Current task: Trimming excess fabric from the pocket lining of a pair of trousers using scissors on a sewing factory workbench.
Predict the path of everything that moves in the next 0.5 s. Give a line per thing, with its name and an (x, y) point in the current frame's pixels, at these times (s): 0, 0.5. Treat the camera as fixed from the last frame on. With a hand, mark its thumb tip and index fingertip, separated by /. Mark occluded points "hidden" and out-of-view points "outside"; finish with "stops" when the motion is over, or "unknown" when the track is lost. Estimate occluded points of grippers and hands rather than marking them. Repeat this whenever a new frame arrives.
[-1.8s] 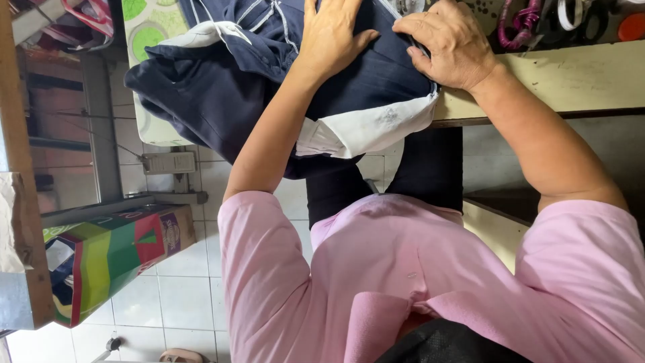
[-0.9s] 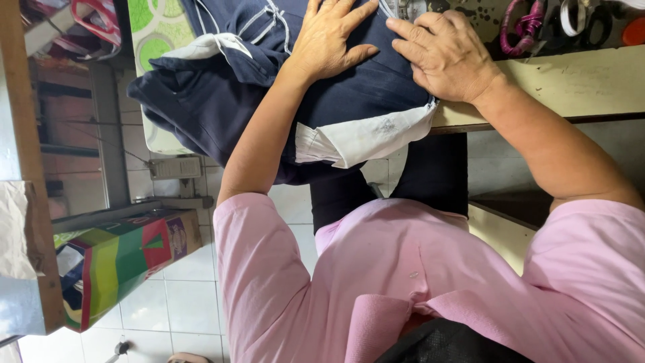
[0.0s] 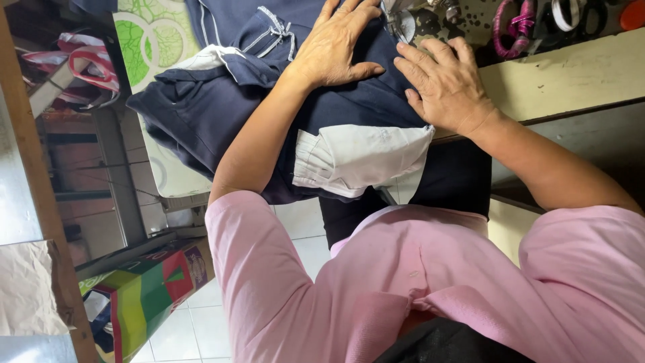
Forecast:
navy trousers with white pocket lining: (287, 101) (283, 86)
right hand: (408, 89)/(397, 60) (394, 90)/(394, 54)

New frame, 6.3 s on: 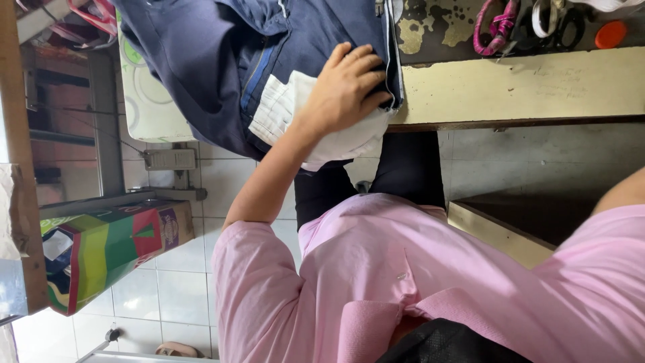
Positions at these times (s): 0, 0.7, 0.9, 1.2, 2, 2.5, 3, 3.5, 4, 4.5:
left hand: (390, 96)/(386, 75) (369, 127)/(371, 109) (359, 115)/(379, 92) (401, 79)/(414, 62) (334, 79)/(334, 91) (320, 194)/(320, 197) (416, 125)/(417, 123) (423, 129)/(427, 125) (322, 86)/(333, 84) (359, 5)/(361, 8)
right hand: (575, 109)/(570, 75) (367, 43)/(356, 48) (380, 88)/(380, 102) (415, 83)/(407, 88) (420, 83)/(417, 85) (380, 135)/(377, 127) (425, 121)/(418, 104) (435, 118)/(436, 118) (421, 81)/(428, 77) (391, 9)/(401, 12)

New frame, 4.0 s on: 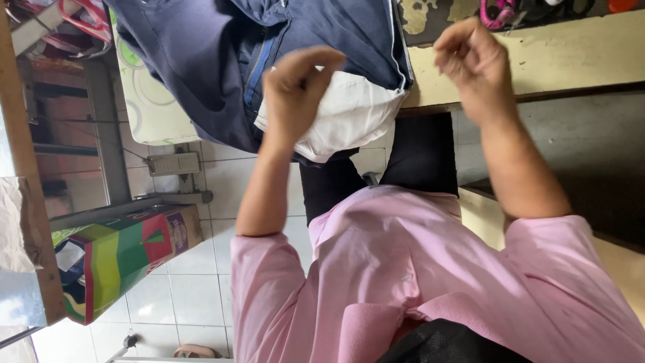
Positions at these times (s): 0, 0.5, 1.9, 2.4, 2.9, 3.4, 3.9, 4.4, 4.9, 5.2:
left hand: (332, 64)/(343, 60) outside outside outside outside outside/(375, 3) outside outside outside outside
right hand: (435, 52)/(441, 47) outside outside outside outside outside outside stops

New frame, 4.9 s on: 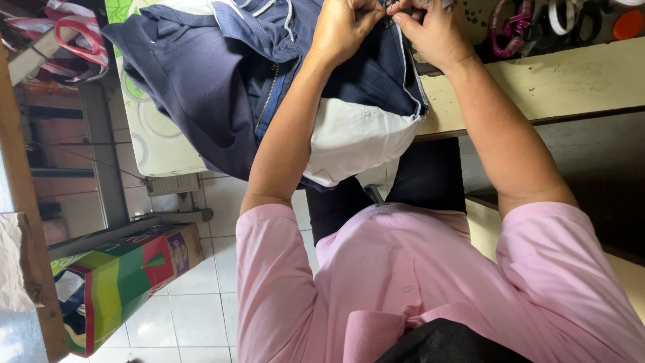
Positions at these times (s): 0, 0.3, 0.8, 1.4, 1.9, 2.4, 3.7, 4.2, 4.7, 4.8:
left hand: (382, 13)/(367, 25) (381, 12)/(363, 23) (382, 13)/(374, 25) (383, 12)/(363, 25) (379, 15)/(372, 26) (383, 13)/(373, 25) (382, 14)/(377, 22) (384, 15)/(383, 12) (381, 17)/(379, 20) (380, 17)/(377, 22)
right hand: (395, 14)/(390, 11) (395, 13)/(391, 12) (395, 15)/(394, 13) (392, 16)/(394, 10) (391, 13)/(394, 12) (394, 16)/(395, 12) (391, 13)/(397, 11) (395, 12)/(398, 11) (400, 7)/(409, 17) (402, 5)/(406, 13)

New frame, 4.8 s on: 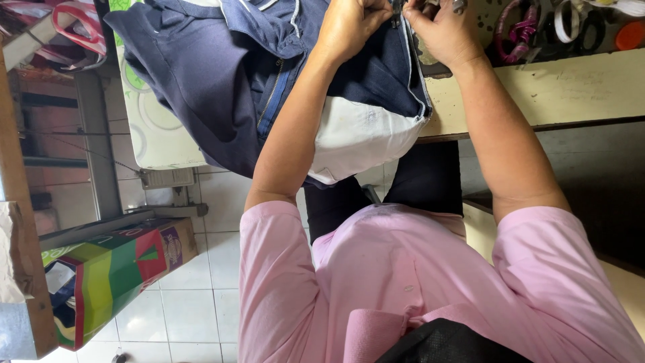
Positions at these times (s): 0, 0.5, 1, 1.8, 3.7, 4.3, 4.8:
large scissors with pink and black handles: (526, 30) (526, 30) (526, 30) (526, 30) hidden (467, 107) (407, 124)
left hand: (389, 15)/(386, 20) (388, 14)/(381, 22) (388, 18)/(387, 24) (379, 6)/(369, 8) unknown
right hand: (411, 4)/(415, 13) (403, 17)/(405, 8) (398, 24)/(403, 8) (414, 17)/(417, 16) (500, 112)/(497, 114) (522, 101)/(517, 102) (520, 110)/(516, 110)

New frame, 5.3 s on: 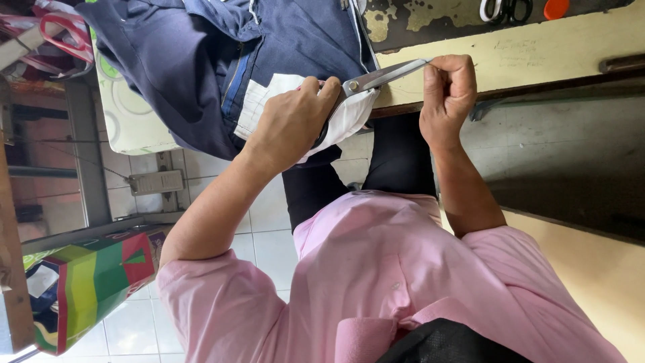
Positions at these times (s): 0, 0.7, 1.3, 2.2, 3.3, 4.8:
large scissors with pink and black handles: (353, 87) (369, 99) (364, 94) (405, 66) (455, 15) (455, 15)
left hand: (318, 101)/(325, 93) (335, 146)/(354, 98) (335, 114)/(342, 106) (386, 121)/(403, 60) (425, 96)/(432, 69) unknown
right hand: (430, 67)/(430, 71) (445, 76)/(440, 74) (413, 77)/(413, 80) (412, 101)/(412, 107) (426, 88)/(422, 78) outside

